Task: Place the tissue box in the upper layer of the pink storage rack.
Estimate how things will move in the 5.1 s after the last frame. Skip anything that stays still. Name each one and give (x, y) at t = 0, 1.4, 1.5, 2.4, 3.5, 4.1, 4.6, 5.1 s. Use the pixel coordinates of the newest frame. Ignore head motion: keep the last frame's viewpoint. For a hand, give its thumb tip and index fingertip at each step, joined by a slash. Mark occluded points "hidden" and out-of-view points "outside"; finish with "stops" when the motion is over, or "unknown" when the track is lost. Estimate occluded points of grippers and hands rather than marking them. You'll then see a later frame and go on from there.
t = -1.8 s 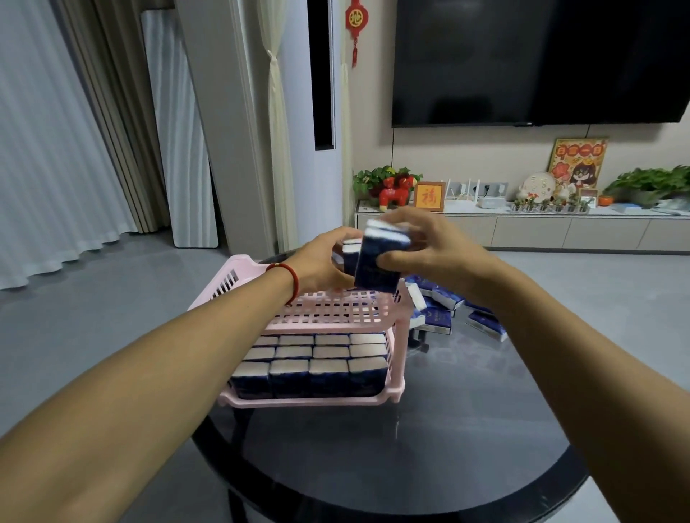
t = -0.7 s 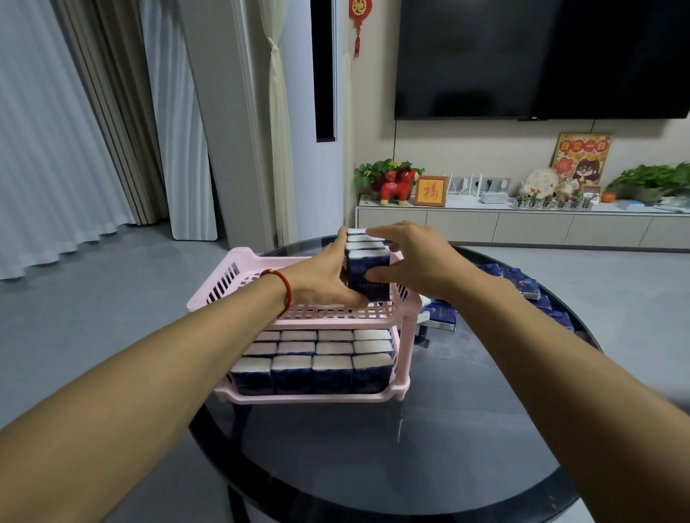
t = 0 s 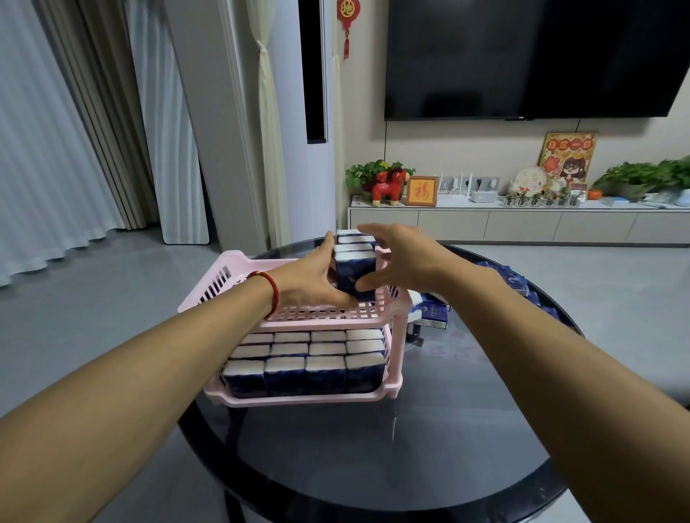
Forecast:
blue tissue pack: hidden (481, 384) (490, 387) (462, 372) (429, 417) (410, 410) (374, 354) (355, 259)
blue tissue pack: hidden (491, 296) (491, 296) (499, 303) (475, 434) (417, 441) (379, 390) (356, 290)
left hand: (359, 307)/(330, 229) (469, 386)/(462, 354) (475, 385)/(467, 363) (457, 386)/(445, 351) (431, 386)/(449, 365) (416, 460)/(413, 393) (369, 404)/(363, 332) (348, 300)/(348, 256)
right hand: (361, 288)/(360, 225) (485, 401)/(479, 374) (493, 407)/(485, 376) (508, 308)/(512, 317) (478, 427)/(463, 371) (415, 449)/(415, 394) (376, 405)/(383, 335) (408, 294)/(406, 266)

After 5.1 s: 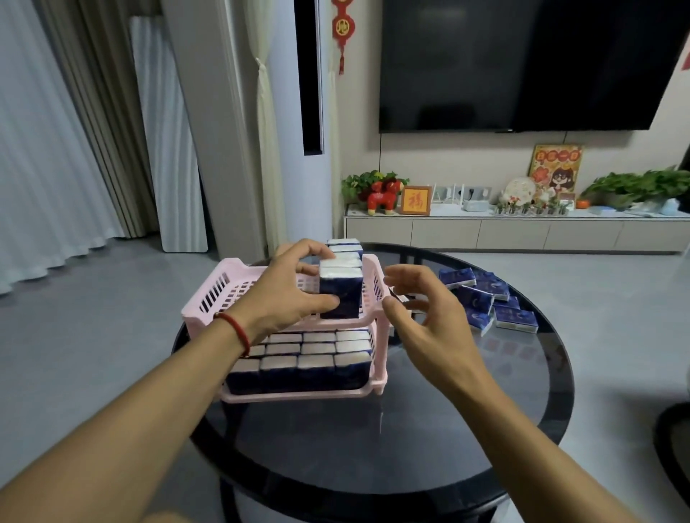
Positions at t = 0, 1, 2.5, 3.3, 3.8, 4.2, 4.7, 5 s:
blue tissue pack: (479, 321) (479, 321) (463, 336) (364, 338) (343, 294) (345, 296) stops
left hand: (335, 302)/(335, 263) (336, 320)/(332, 243) (423, 407)/(440, 399) (375, 359)/(359, 312) (347, 343)/(309, 284) (353, 344)/(315, 272) (336, 293)/(314, 251) (324, 234)/(355, 253)
right hand: (387, 296)/(386, 272) (348, 304)/(344, 260) (462, 348)/(475, 337) (379, 331)/(371, 303) (350, 290)/(341, 265) (352, 299)/(347, 277) (365, 270)/(351, 244) (359, 250)/(353, 237)

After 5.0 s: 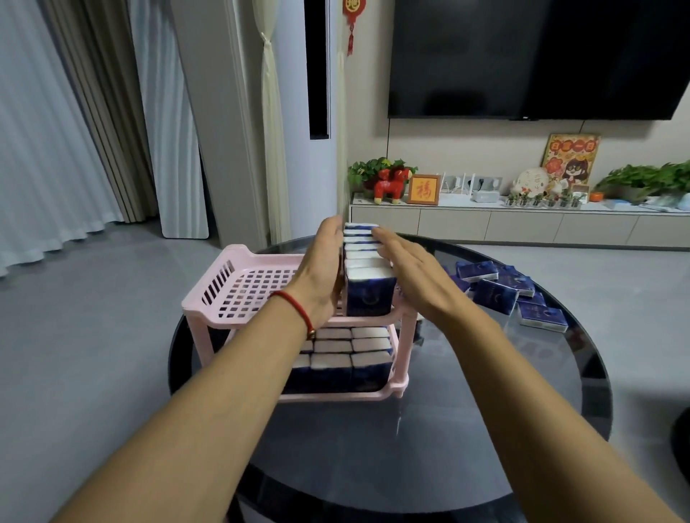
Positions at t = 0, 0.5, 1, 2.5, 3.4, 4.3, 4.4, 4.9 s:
blue tissue pack: (542, 317) (542, 317) (542, 317) (468, 364) (482, 386) (414, 401) (411, 400) (339, 353)
blue tissue pack: (495, 297) (495, 297) (495, 297) (495, 297) (531, 403) (417, 435) (411, 433) (349, 401)
left hand: (343, 220)/(378, 242) (326, 209)/(343, 225) (468, 392)/(492, 380) (466, 367)/(464, 348) (497, 380)/(491, 364) (404, 448)/(411, 382) (412, 450)/(411, 379) (348, 408)/(345, 349)
right hand: (384, 238)/(374, 223) (429, 241)/(406, 234) (528, 337)/(543, 305) (482, 310)/(507, 282) (538, 408)/(513, 359) (418, 436)/(413, 393) (412, 434)/(411, 395) (409, 361)/(396, 353)

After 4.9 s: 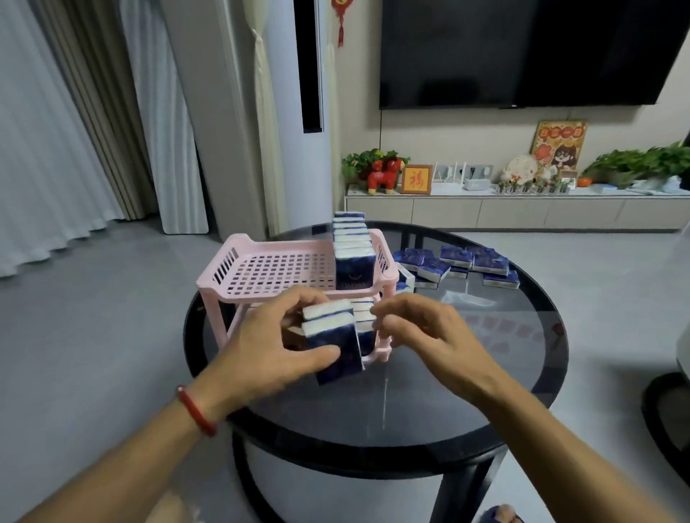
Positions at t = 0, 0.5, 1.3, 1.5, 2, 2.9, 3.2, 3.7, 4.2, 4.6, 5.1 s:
blue tissue pack: (327, 312) (297, 212) (316, 219) stops
blue tissue pack: (334, 347) (302, 237) (318, 241) stops
blue tissue pack: hidden hidden hidden hidden hidden (404, 270) (404, 270) (419, 293) (410, 350) (383, 355) (391, 355)
blue tissue pack: hidden hidden hidden hidden hidden hidden hidden (403, 275) (403, 275) (406, 274) (449, 322)
left hand: (336, 356)/(332, 310) (300, 245)/(305, 213) (318, 244)/(324, 218) (320, 249)/(323, 210) (322, 257)/(315, 198) (296, 229)/(284, 180) (353, 348)/(374, 342) (384, 370)/(402, 356) (414, 368)/(412, 354) (383, 368)/(388, 351) (395, 364)/(396, 347)
right hand: (383, 318)/(374, 314) (384, 293)/(393, 263) (383, 301)/(392, 260) (383, 303)/(392, 261) (380, 305)/(392, 260) (415, 291)/(416, 274) (402, 307)/(411, 280) (438, 275)/(433, 297) (429, 306)/(433, 312) (409, 288)/(404, 282) (463, 315)/(461, 297)

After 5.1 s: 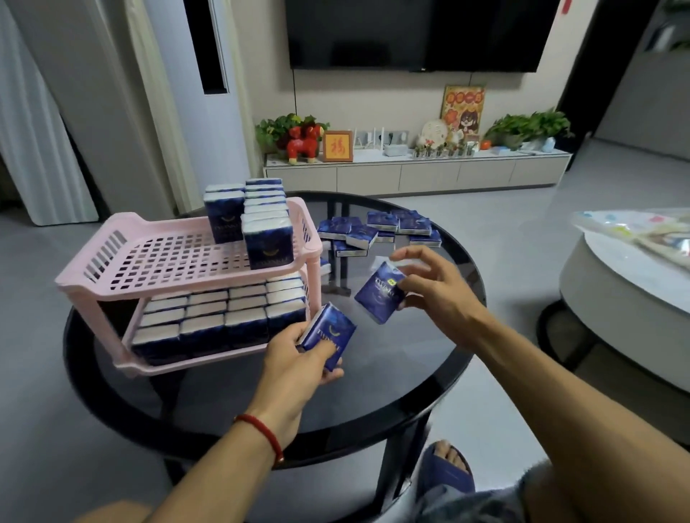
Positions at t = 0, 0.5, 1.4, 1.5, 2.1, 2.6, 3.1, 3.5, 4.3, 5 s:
blue tissue pack: (327, 334) (315, 329) (312, 342) (309, 344) (159, 183) (223, 201) stops
blue tissue pack: (383, 291) (359, 326) (317, 367) (317, 367) (183, 227) (227, 231) stops
left hand: (332, 342)/(332, 324) (320, 336)/(312, 316) (319, 377)/(305, 325) (316, 375)/(306, 335) (177, 230)/(171, 181) (221, 229)/(226, 193) (240, 248)/(228, 192) (236, 249)/(219, 183) (238, 300)/(265, 290) (354, 350)/(376, 332)
right hand: (396, 280)/(392, 263) (361, 305)/(354, 280) (323, 366)/(309, 330) (323, 367)/(310, 329) (329, 271)/(317, 252) (329, 280)/(313, 261) (326, 281)/(310, 261) (330, 281)/(311, 262) (351, 297)/(347, 280) (356, 294)/(372, 289)

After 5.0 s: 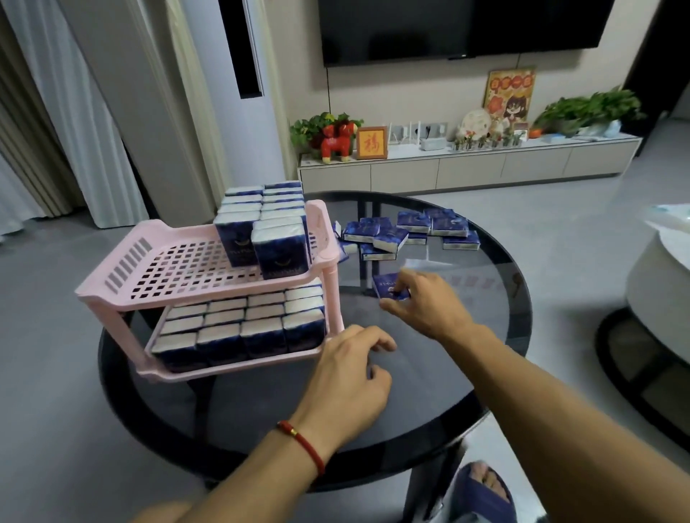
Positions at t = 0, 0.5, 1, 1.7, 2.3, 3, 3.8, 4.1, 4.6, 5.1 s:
blue tissue pack: (389, 286) (409, 333) (393, 336) (374, 353) (362, 357) (219, 272) (236, 223) stops
blue tissue pack: (390, 239) (390, 239) (387, 245) (395, 359) (366, 390) (229, 316) (235, 254) stops
left hand: (373, 368)/(398, 349) (404, 341)/(396, 310) (392, 347)/(384, 317) (415, 382)/(388, 325) (366, 406)/(361, 348) (231, 317)/(227, 258) (237, 272)/(234, 216) (240, 271)/(257, 224) (236, 276)/(249, 227) (181, 266)/(166, 205)
right hand: (381, 302)/(399, 297) (425, 300)/(420, 279) (404, 256)/(392, 236) (409, 326)/(400, 330) (378, 387)/(363, 343) (339, 342)/(325, 307) (306, 274)/(324, 213) (292, 264)/(299, 216) (286, 271)/(303, 213) (360, 264)/(367, 242)

